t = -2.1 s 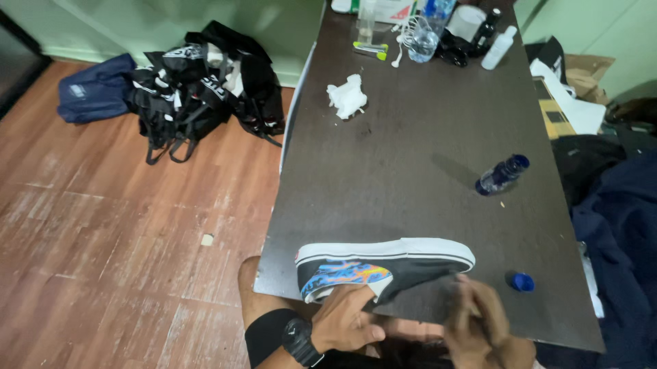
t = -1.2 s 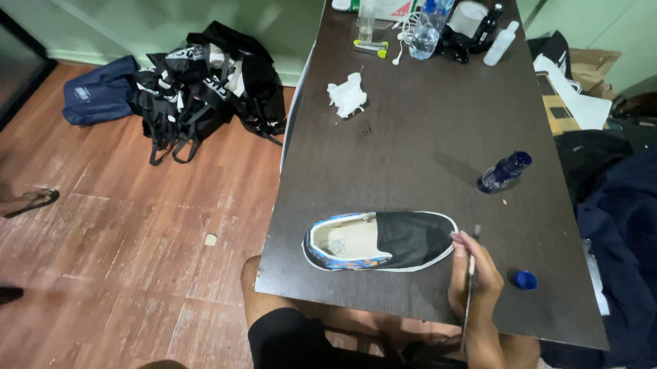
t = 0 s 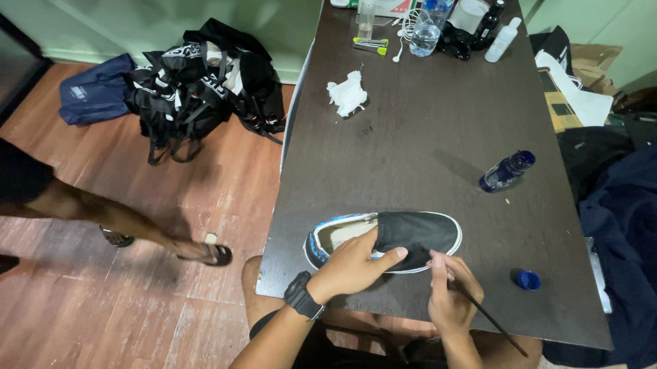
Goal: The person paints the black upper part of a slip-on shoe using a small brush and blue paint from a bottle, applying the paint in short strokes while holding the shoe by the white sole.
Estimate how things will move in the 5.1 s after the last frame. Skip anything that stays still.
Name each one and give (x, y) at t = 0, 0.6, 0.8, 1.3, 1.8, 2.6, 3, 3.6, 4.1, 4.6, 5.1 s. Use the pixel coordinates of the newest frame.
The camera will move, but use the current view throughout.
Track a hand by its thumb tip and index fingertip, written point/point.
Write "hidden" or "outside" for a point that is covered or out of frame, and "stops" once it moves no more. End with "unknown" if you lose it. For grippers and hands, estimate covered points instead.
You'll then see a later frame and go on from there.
black slip-on shoe with flame pattern: (383, 241) (384, 240) (384, 238) (385, 242) (386, 245) (386, 245) (386, 246) (388, 246) (391, 256) (392, 256) (384, 269)
thin black paintbrush: (474, 303) (479, 300) (478, 293) (476, 294) (474, 303) (469, 294) (472, 307) (475, 302) (462, 313) (489, 321) outside
left hand: (402, 250)/(393, 243) (403, 247)/(396, 241) (402, 246)/(398, 234) (400, 246)/(392, 254) (399, 250)/(402, 245) (399, 252)/(404, 241) (399, 254)/(404, 238) (399, 258)/(405, 243) (402, 268)/(385, 275) (400, 272)/(374, 284) (370, 282)/(379, 270)
right hand: (435, 258)/(427, 256) (439, 258)/(428, 259) (444, 255)/(435, 251) (437, 258)/(427, 257) (438, 263)/(430, 260) (446, 264)/(438, 258) (441, 265)/(431, 260) (449, 266)/(440, 269) (446, 282)/(434, 279) (463, 277)/(451, 271) outside

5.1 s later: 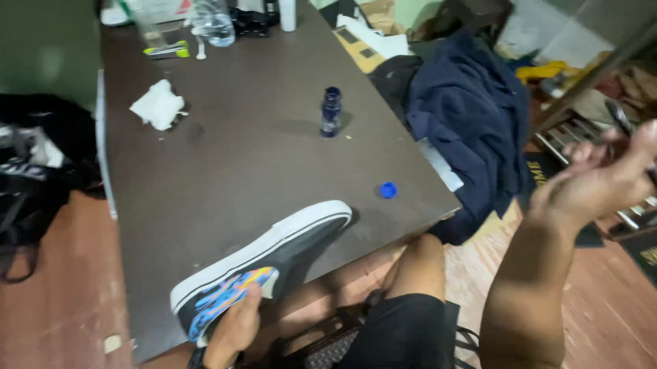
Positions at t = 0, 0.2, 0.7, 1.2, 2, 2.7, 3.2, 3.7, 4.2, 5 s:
black slip-on shoe with flame pattern: (267, 266) (262, 255) (257, 263) (257, 259) (258, 260) (262, 258) (261, 256) (261, 255) (254, 254) (261, 262)
thin black paintbrush: (631, 138) (544, 172) (337, 252) (347, 272) (338, 266) (337, 266) (334, 272) (360, 254) (369, 253) (367, 259)
left hand: (255, 287)/(267, 270) (260, 282)/(271, 267) (292, 279)/(267, 303) (281, 266)/(281, 292) (282, 269)/(277, 301) (290, 273)/(270, 312) (289, 274)/(271, 300) (291, 271)/(266, 304) (289, 274)/(266, 307) (309, 288)/(265, 324)
right hand: (624, 134)/(628, 136) (397, 214)/(392, 220) (312, 233)/(305, 228) (310, 252)/(300, 252) (308, 254)/(297, 251) (312, 253)/(304, 250) (307, 259)/(297, 255) (320, 237)/(312, 233) (326, 232)/(320, 229) (330, 242)/(323, 241)

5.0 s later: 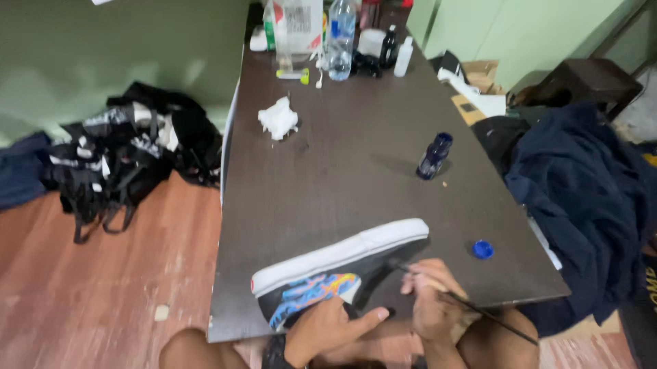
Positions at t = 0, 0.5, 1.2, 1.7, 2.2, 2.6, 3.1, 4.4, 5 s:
thin black paintbrush: (462, 301) (450, 304) (437, 311) (432, 302) (440, 299) (447, 295) (430, 307) (442, 304) (443, 314)
left hand: (385, 310)/(333, 331) (384, 314)/(339, 307) (385, 315)/(341, 309) (366, 303)/(337, 317) (342, 305)/(333, 317) (336, 307)/(333, 315) (337, 305)/(330, 314) stops
right hand: (423, 270)/(416, 267) (416, 263)/(407, 274) (396, 285)/(387, 291) (395, 285)/(385, 281) (397, 279)/(387, 274) (404, 279)/(393, 271) (390, 295)/(380, 296) (401, 278)/(392, 275) (403, 275)/(397, 270)

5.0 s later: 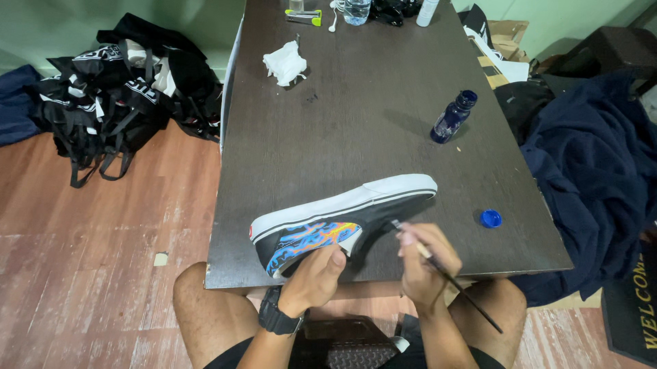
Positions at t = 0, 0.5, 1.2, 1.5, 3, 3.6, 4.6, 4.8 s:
thin black paintbrush: (447, 276) (452, 279) (421, 290) (445, 286) (431, 289) (449, 278) (461, 275) (435, 284)
right hand: (408, 235)/(402, 230) (421, 237)/(416, 235) (391, 256)/(384, 246) (416, 241)/(408, 234) (408, 247)/(398, 245) (430, 232)/(428, 218) (428, 232)/(424, 220) (394, 252)/(388, 242)

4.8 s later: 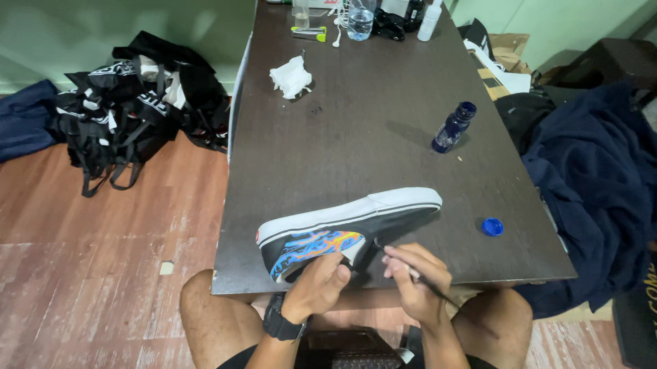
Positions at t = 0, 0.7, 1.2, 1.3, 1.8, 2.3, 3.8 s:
thin black paintbrush: (436, 290) (451, 285) (438, 290) (450, 284) (462, 278) (437, 292) (449, 290)
right hand: (396, 258)/(390, 248) (420, 247)/(414, 234) (404, 254)/(394, 255) (414, 248)/(407, 255) (431, 238)/(426, 227) (407, 255)/(396, 269) (411, 251)/(405, 245)

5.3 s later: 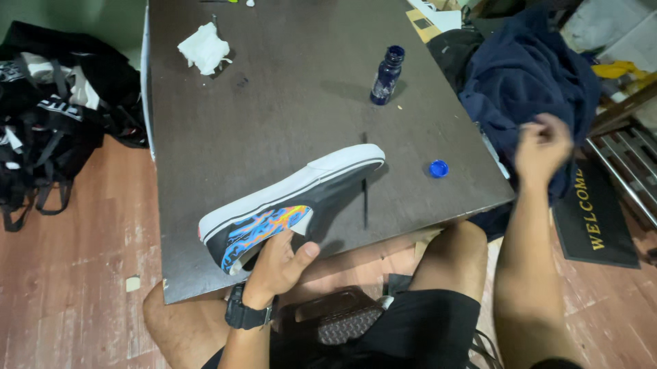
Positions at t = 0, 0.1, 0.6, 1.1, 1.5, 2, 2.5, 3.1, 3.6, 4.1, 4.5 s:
smartphone: (495, 154) (495, 154) (489, 141) (505, 147) (511, 149) stops
left hand: (310, 245)/(310, 213) (312, 243)/(313, 209) (309, 244)/(308, 212) (301, 249)/(300, 215) (310, 244)/(315, 212) (308, 244)/(314, 222) (310, 243)/(316, 213) (311, 243)/(317, 213) (308, 244)/(314, 223) (304, 246)/(308, 236) (306, 246)/(312, 219)
right hand: (524, 129)/(530, 119) (495, 149)/(507, 135) (487, 165)/(501, 151) (492, 167)/(520, 158) (493, 162)/(525, 161) (495, 168)/(526, 162) stops

